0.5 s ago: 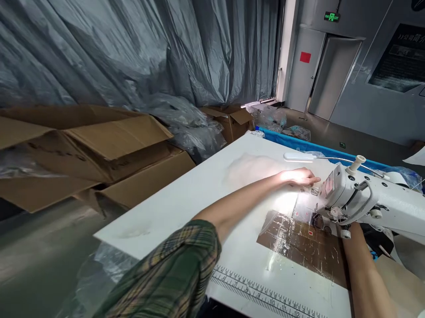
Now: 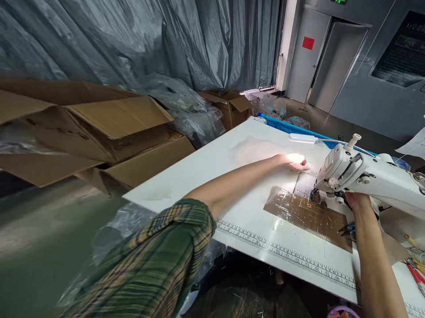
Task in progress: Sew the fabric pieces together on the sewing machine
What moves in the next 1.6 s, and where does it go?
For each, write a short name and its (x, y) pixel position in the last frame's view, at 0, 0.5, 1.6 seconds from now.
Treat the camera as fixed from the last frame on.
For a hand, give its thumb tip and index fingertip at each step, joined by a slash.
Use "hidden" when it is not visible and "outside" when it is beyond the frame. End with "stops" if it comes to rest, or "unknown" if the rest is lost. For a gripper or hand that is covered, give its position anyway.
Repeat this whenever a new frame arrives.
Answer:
sheer pale pink fabric piece: hidden (268, 163) (304, 222)
left hand: (308, 167)/(302, 170) (279, 172)/(274, 173) (310, 226)/(304, 224)
right hand: (351, 168)/(346, 169) (344, 204)/(339, 202) (308, 221)/(293, 210)

